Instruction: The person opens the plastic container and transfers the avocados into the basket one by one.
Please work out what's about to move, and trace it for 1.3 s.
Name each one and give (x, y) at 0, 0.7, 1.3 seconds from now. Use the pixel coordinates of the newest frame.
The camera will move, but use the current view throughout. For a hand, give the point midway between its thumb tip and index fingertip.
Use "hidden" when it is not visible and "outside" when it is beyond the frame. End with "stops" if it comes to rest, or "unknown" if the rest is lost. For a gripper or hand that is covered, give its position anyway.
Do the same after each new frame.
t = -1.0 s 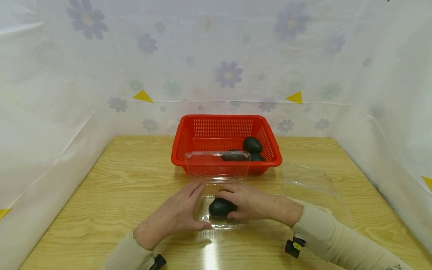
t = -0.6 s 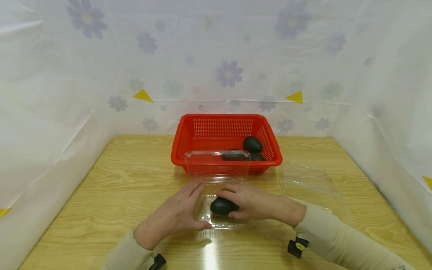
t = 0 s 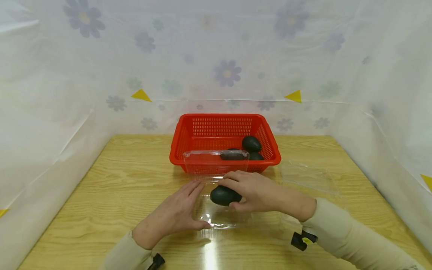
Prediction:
dark green avocado: (226, 196) (228, 170) (229, 143)
right hand: (226, 195) (228, 170) (229, 144)

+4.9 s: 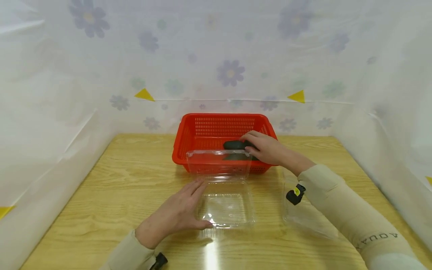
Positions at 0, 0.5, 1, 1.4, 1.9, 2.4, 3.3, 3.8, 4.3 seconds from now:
clear plastic clamshell container: (221, 191) (221, 191) (221, 191) (220, 191) (220, 191) (209, 192) (169, 199) (152, 195) (150, 193)
left hand: (211, 203) (212, 203) (211, 203) (211, 204) (211, 203) (200, 205) (162, 206) (147, 208) (145, 207)
right hand: (244, 146) (252, 152) (256, 176) (243, 205) (242, 205) (232, 206) (196, 201) (183, 200) (182, 198)

